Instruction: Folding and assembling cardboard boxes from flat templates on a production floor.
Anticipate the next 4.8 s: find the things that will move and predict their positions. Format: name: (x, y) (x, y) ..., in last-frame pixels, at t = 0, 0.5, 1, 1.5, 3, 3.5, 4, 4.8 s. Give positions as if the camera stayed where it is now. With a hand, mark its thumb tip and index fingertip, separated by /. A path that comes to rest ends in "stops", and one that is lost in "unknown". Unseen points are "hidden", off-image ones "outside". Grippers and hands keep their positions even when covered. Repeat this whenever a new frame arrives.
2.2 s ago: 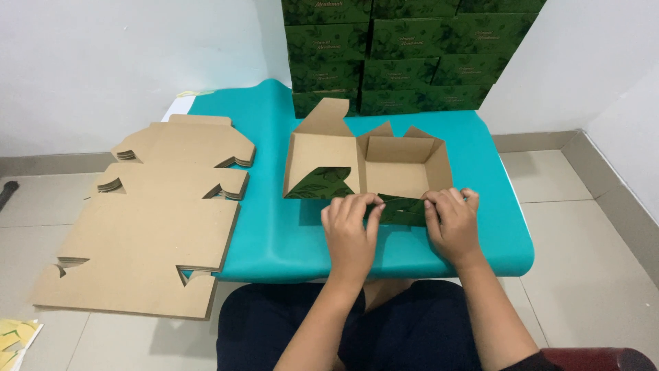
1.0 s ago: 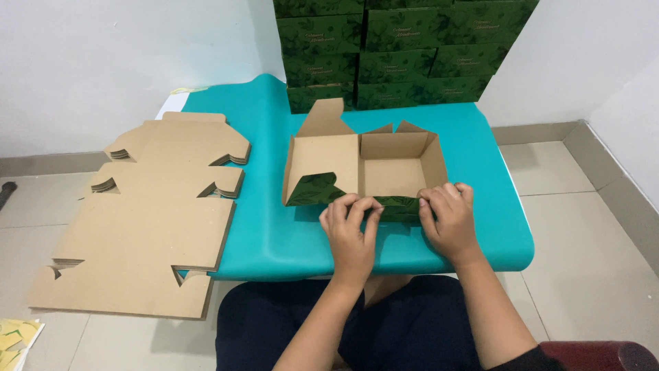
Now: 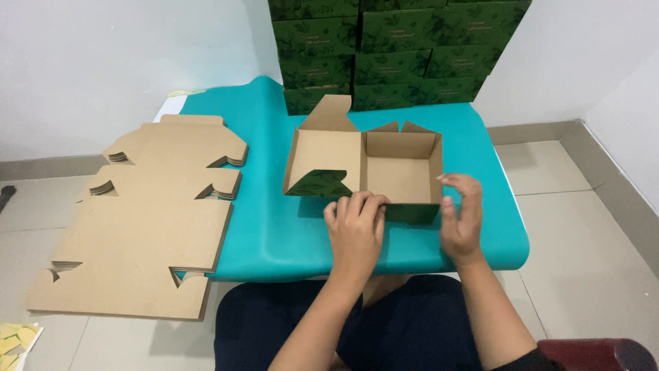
green floral cardboard box: (373, 168) (373, 201) (372, 186) (381, 182) stops
left hand: (383, 207)/(386, 204) (318, 213)/(325, 211) (385, 273)/(374, 210) (360, 239)/(367, 218) (361, 241)/(366, 223) (361, 233)/(348, 230) (351, 228)/(339, 231) (369, 225)/(361, 221)
right hand: (450, 194)/(441, 181) (429, 194)/(405, 184) (410, 215)/(412, 211) (406, 207)/(410, 204) (397, 214)/(386, 210) (390, 218)/(381, 215) stops

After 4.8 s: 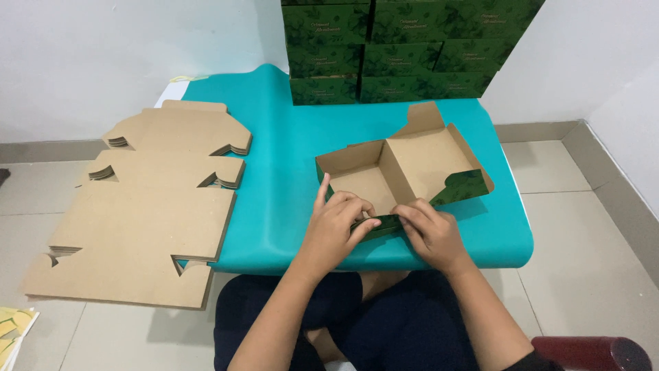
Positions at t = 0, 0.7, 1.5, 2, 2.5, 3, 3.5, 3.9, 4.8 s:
green floral cardboard box: (393, 177) (383, 185) (380, 170) (380, 176) (377, 178) (382, 184) (383, 186) (391, 199) (382, 203)
left hand: (378, 219)/(369, 215) (307, 156)/(312, 154) (329, 154)/(328, 135) (328, 156)/(334, 139) (328, 162)/(337, 143) (333, 166)/(343, 149) (338, 168)/(348, 153) (338, 172)/(351, 159) (317, 193)/(321, 166)
right hand: (401, 214)/(392, 210) (439, 186)/(424, 190) (427, 163)/(424, 157) (454, 162)/(424, 146) (429, 177)/(424, 139) (425, 181)/(440, 194) (427, 186)/(434, 200) (431, 201)/(446, 214) (423, 207)/(426, 174)

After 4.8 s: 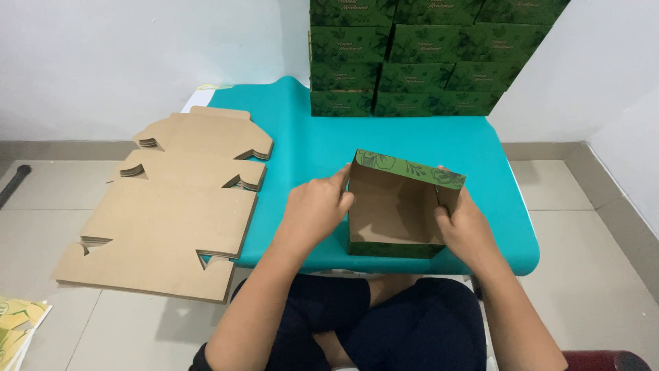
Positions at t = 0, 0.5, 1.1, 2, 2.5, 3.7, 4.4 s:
green floral cardboard box: (402, 205) (401, 214) (398, 217) (392, 217) (362, 204) (265, 93) (272, 85)
left hand: (343, 193)/(346, 169) (345, 206)/(344, 163) (364, 245)/(367, 215) (380, 264)/(377, 225) (372, 285)/(317, 234) (265, 134)/(233, 107) (237, 148)/(223, 121)
right hand: (439, 211)/(442, 180) (438, 210)/(441, 168) (437, 248)/(426, 219) (414, 256)/(416, 225) (404, 261)/(417, 226) (287, 113)/(291, 99) (279, 155)/(281, 136)

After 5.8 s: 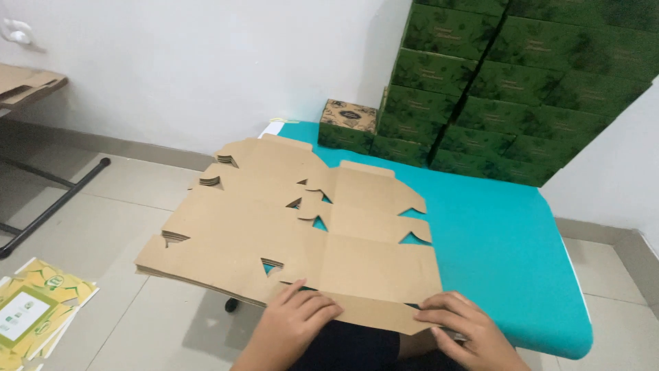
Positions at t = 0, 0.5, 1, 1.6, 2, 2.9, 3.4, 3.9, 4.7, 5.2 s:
flat cardboard box template: (375, 239) (431, 231) (423, 227) (426, 233) (434, 237) (437, 232) (442, 235) (441, 233) (453, 236) (446, 221)
left hand: (329, 322)/(336, 307) (423, 267)/(437, 245) (420, 304)/(430, 271) (423, 306)/(420, 267) (421, 295)/(419, 277) (460, 306)/(435, 256) (455, 313)/(435, 257) (451, 323)/(435, 257) (395, 237)/(389, 217) (398, 212)/(386, 187)
right hand: (434, 330)/(417, 320) (440, 324)/(451, 286) (415, 317)/(439, 283) (433, 301)/(460, 268) (464, 317)/(455, 285) (461, 234)/(457, 216) (467, 292)/(475, 274) (462, 280)/(462, 263) (474, 284)/(490, 268) (445, 280)/(457, 255)

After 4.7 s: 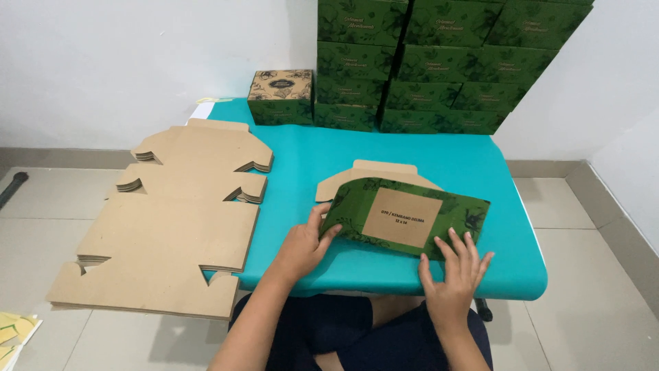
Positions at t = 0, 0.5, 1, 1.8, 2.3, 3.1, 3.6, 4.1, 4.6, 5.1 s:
flat cardboard box template: (402, 211) (392, 197) (386, 201) (385, 202) (382, 202) (436, 215) (431, 221) (429, 220) (418, 217) (420, 219)
left hand: (336, 228)/(327, 207) (333, 201)/(316, 176) (375, 311)/(366, 248) (371, 298)/(369, 248) (382, 305)/(369, 249) (390, 298)/(377, 251) (353, 262)/(363, 246) (359, 257)/(357, 231) (326, 237)/(319, 224) (357, 285)/(340, 241)
right hand: (424, 259)/(437, 241) (393, 264)/(400, 235) (376, 261)/(376, 247) (381, 268)/(378, 251) (456, 213)/(466, 195) (442, 256)/(437, 251) (364, 295)/(391, 254) (380, 259)/(390, 254) (362, 270)/(351, 239) (353, 273)/(350, 244)

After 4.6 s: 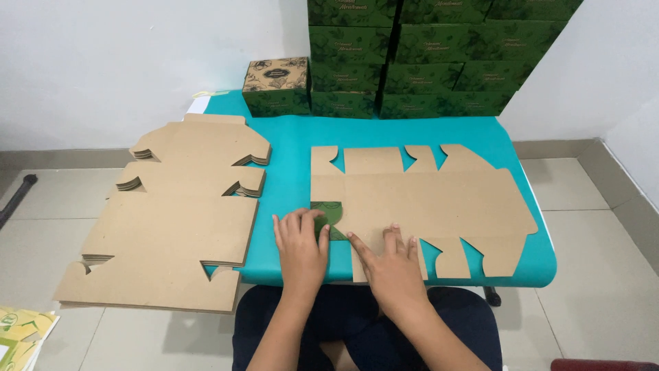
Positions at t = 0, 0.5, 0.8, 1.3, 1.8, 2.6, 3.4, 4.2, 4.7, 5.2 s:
flat cardboard box template: (420, 206) (422, 208) (419, 207) (421, 206) (418, 206) (418, 203) (420, 202) (409, 193) (406, 190) (405, 188)
left hand: (326, 229)/(318, 216) (358, 276)/(340, 232) (365, 298)/(337, 232) (374, 308)/(353, 231) (375, 288)/(351, 234) (373, 285)/(351, 233) (372, 284)/(352, 232) (426, 287)/(423, 221) (437, 288)/(430, 221) (434, 285)/(437, 221)
right hand: (364, 261)/(352, 230) (355, 264)/(351, 235) (366, 287)/(360, 240) (389, 229)/(399, 199) (369, 261)/(371, 236) (448, 238)/(466, 207) (421, 250)/(448, 229) (457, 269)/(455, 239) (451, 205)/(472, 208) (459, 247)/(478, 226)

